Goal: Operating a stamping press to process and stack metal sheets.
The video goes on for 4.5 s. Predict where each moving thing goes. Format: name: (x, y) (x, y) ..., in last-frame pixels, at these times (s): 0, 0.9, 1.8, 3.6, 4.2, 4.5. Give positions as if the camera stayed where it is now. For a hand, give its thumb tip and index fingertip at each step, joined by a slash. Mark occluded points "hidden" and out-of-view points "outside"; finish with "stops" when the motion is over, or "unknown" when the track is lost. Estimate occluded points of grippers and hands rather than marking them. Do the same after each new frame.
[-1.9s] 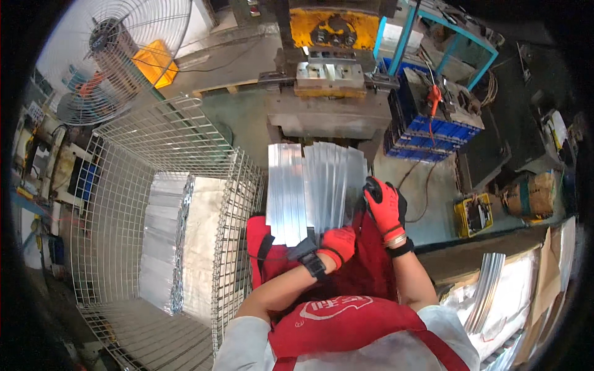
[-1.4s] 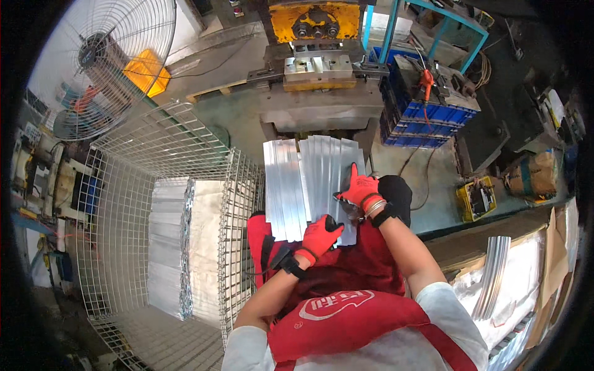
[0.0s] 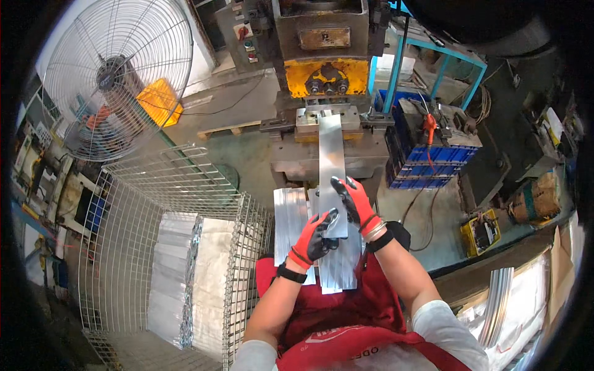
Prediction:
flat silver metal strip: (332, 174) (333, 169) (332, 169) (335, 167) (327, 248) (337, 203)
left hand: (337, 236)/(335, 210) (333, 197)/(342, 203) (332, 196)/(340, 202) (332, 200)/(342, 206) (309, 258)/(301, 233) (304, 237)/(298, 223)
right hand: (336, 182)/(332, 182) (343, 180)/(335, 175) (341, 179)/(334, 177) (342, 180)/(336, 178) (361, 241)/(362, 233) (355, 205)/(355, 203)

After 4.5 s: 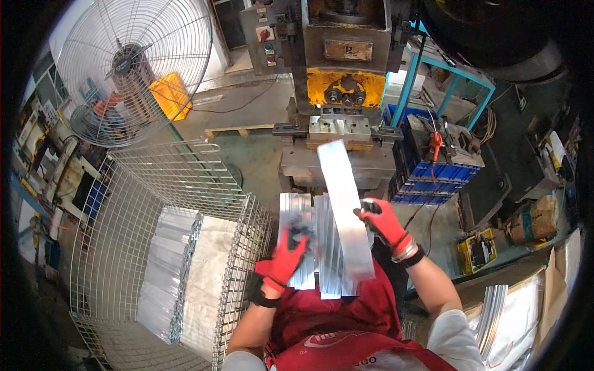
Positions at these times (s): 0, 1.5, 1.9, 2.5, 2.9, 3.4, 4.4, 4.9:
flat silver metal strip: (346, 210) (347, 173) (346, 174) (345, 174) (347, 177) (345, 199) (298, 240) (300, 239)
left hand: (311, 240)/(306, 226) (344, 208)/(351, 212) (343, 208)/(351, 209) (342, 208)/(349, 209) (344, 208)/(350, 210) (345, 250)/(350, 243) (299, 261)/(292, 265) (325, 273)/(315, 271)
right hand: (363, 213)/(363, 211) (353, 187)/(343, 184) (350, 184)/(345, 189) (350, 186)/(343, 185) (352, 186)/(344, 185) (369, 208)/(361, 202) (367, 248)/(357, 242) (351, 255)/(369, 233)

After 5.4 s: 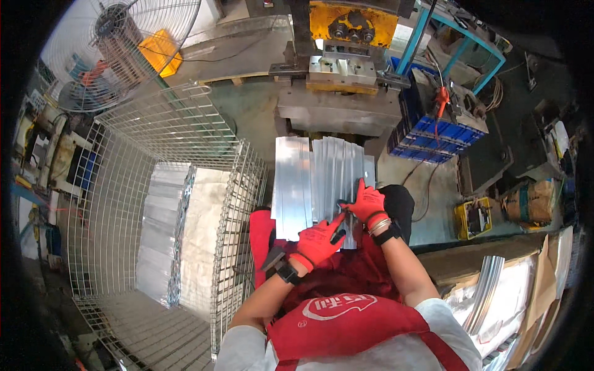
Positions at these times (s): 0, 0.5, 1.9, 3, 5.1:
flat silver metal strip: (352, 195) (352, 198) (361, 194) (350, 143) (347, 119)
left hand: (342, 237)/(339, 217) (341, 240)/(340, 220) (349, 252)/(342, 237) (338, 179)/(343, 175) (342, 148)/(347, 157)
right hand: (344, 205)/(365, 178) (353, 207)/(358, 188) (360, 154)/(373, 138) (355, 153)/(344, 144) (352, 123)/(347, 128)

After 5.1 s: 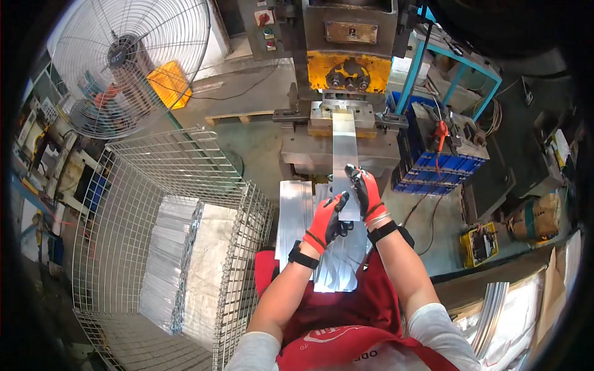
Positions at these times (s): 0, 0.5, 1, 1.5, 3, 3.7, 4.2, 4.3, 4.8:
flat silver metal strip: (346, 165) (346, 164) (352, 206) (353, 206) (344, 164) stops
left hand: (341, 194)/(346, 202) (342, 193)/(348, 201) (327, 252)/(322, 245) (301, 234)/(297, 216) (343, 198)/(349, 204) (341, 197)/(348, 201) (345, 197)/(349, 201) (344, 195)/(349, 199) (342, 221)/(347, 218)
right hand: (351, 168)/(347, 173) (352, 169)/(347, 172) (358, 219)/(366, 180) (357, 206)/(362, 209) (350, 167)/(342, 166) (351, 167)/(344, 166) (353, 167)/(344, 164) (353, 167)/(344, 165) (356, 176)/(345, 174)

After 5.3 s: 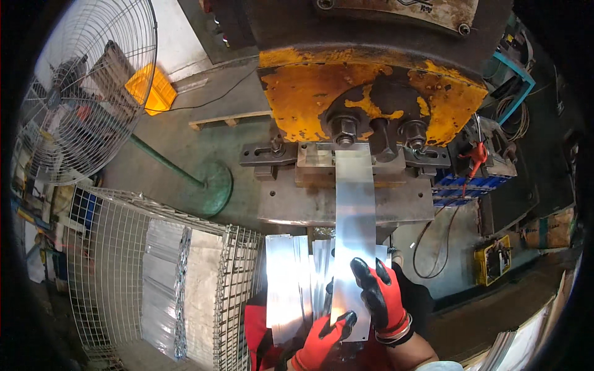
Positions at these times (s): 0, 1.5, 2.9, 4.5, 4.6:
flat silver metal strip: (355, 239) (357, 335) hidden hidden hidden
flat silver metal strip: hidden hidden (373, 296) (350, 250) (348, 250)
left hand: (344, 328)/(339, 319) outside/(353, 367) (356, 340)/(348, 323) (343, 318)/(348, 296) (344, 317)/(347, 295)
right hand: (361, 278)/(353, 263) (373, 330)/(364, 323) (379, 255)/(395, 229) (351, 254)/(352, 260) (351, 251)/(353, 258)

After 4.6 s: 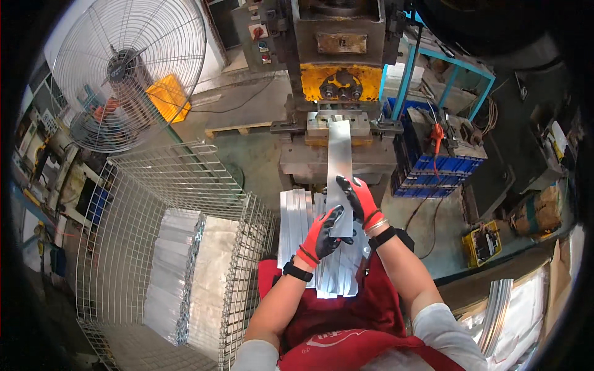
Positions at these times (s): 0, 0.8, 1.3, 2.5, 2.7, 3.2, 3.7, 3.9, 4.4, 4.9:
flat silver metal strip: (340, 177) (342, 173) (343, 173) (354, 223) (332, 240) (345, 184) (343, 172) stops
left hand: (341, 236)/(342, 210) (342, 203)/(350, 207) (343, 201)/(349, 206) (324, 263)/(319, 254) (307, 247)/(299, 227) (341, 249)/(347, 230) (339, 204)/(352, 207) stops
right hand: (342, 178)/(344, 188) (351, 182)/(342, 183) (350, 182)/(343, 183) (359, 237)/(357, 207) (365, 241)/(362, 229) (349, 171)/(352, 178) (347, 158)/(347, 163) (350, 170)/(341, 169) stops

